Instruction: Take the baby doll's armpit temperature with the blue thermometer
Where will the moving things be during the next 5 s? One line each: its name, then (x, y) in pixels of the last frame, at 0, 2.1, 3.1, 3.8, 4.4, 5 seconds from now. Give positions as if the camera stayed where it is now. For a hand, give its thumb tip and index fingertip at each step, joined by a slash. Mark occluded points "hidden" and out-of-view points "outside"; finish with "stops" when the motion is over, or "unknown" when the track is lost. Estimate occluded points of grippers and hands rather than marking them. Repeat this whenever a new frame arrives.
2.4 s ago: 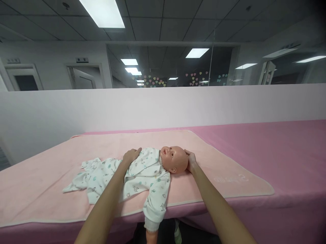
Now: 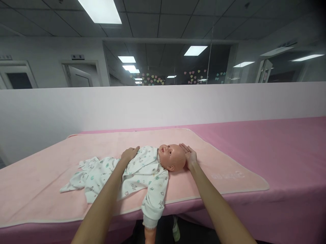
blue-capped thermometer: hidden (149, 139) (190, 180) stops
right hand: (187, 146)/(183, 143) (157, 137)/(157, 142) (200, 174)/(196, 175) (153, 160)/(148, 159) (156, 159)/(151, 156) (156, 158)/(151, 155)

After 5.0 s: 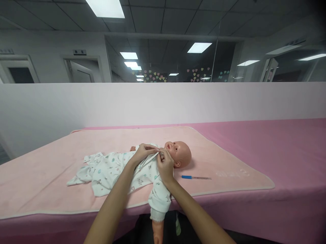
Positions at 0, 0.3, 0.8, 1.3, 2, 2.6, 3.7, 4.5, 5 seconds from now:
left hand: (158, 151)/(160, 150) (158, 153)/(159, 153) (158, 157)/(159, 153) (156, 153)/(160, 153) (155, 153)/(156, 149) (144, 155)/(147, 152) (147, 163)/(148, 161) (146, 161)/(146, 157) (142, 162)/(144, 161)
right hand: (161, 154)/(157, 151) (161, 154)/(158, 151) (161, 154)/(158, 153) (161, 154)/(157, 152) (157, 154)/(156, 153) (149, 157)/(143, 156) (151, 160)/(147, 162) (149, 159)/(146, 161) (148, 159)/(145, 160)

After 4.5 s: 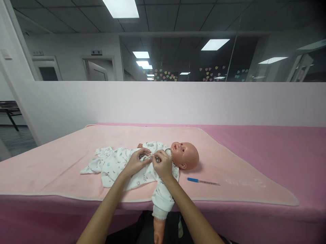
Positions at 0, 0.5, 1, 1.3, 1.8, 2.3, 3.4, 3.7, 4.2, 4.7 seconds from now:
left hand: (152, 158)/(152, 155) (148, 159)/(150, 158) (149, 158)/(151, 157) (149, 158)/(150, 158) (145, 158)/(147, 159) (148, 156)/(149, 157) (132, 164)/(138, 162) (136, 167)/(139, 162) (136, 166)/(138, 163) (136, 164)/(137, 167)
right hand: (155, 157)/(152, 158) (154, 157)/(151, 158) (154, 156)/(151, 157) (154, 156)/(151, 156) (153, 156)/(152, 154) (150, 160)/(146, 157) (141, 161)/(142, 162) (143, 160)/(141, 162) (143, 160)/(141, 162) (144, 159)/(143, 160)

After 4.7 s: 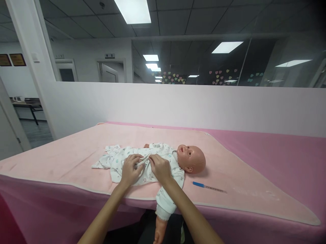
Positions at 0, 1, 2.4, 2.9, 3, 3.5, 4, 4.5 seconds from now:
blue-capped thermometer: (208, 187) (208, 187) (211, 184) (203, 138) (201, 139) (275, 115) (198, 155) (200, 153)
right hand: (151, 158)/(149, 159) (156, 155)/(157, 155) (204, 178)/(210, 189) (199, 123)/(194, 138) (198, 127)/(195, 138) (218, 119)/(212, 132) (194, 142)/(195, 155) (204, 139)/(204, 145)

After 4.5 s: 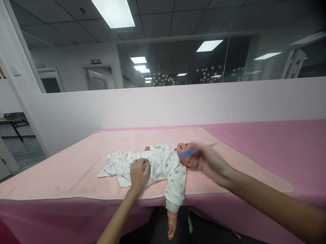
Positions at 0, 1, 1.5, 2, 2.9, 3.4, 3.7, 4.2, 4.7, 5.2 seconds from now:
blue-capped thermometer: (198, 149) (190, 169) (240, 136) (220, 155) (202, 171) stops
left hand: (148, 164)/(150, 164) (147, 164)/(149, 165) (148, 164)/(150, 164) (147, 164)/(149, 164) (173, 157)/(176, 156) (170, 156)/(171, 154) (169, 154)/(169, 152) (163, 156)/(165, 154) (162, 161)/(164, 160) (161, 159)/(163, 158)
right hand: (200, 137)/(201, 143) (200, 142)/(202, 151) (197, 143)/(202, 158) (199, 166)/(198, 174) (193, 152)/(191, 153) (175, 158)/(168, 151) (174, 156)/(169, 150) (177, 155)/(171, 151) (173, 160)/(166, 156) (165, 159)/(163, 159)

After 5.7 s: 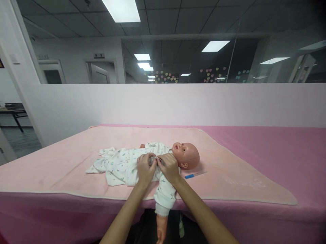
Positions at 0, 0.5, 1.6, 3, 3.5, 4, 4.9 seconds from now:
blue-capped thermometer: (196, 174) (196, 174) (196, 174) (197, 174) (199, 172) (164, 144) hidden
left hand: (154, 159)/(156, 158) (155, 158)/(155, 157) (144, 163)/(145, 162) (163, 158)/(163, 154) (154, 145)/(153, 149) (155, 134)/(154, 135) (148, 151)/(150, 152)
right hand: (159, 159)/(157, 160) (160, 159)/(159, 162) (161, 159)/(160, 160) (207, 176)/(198, 173) (214, 166)/(212, 172) (170, 142)/(170, 143) (175, 144)/(175, 147)

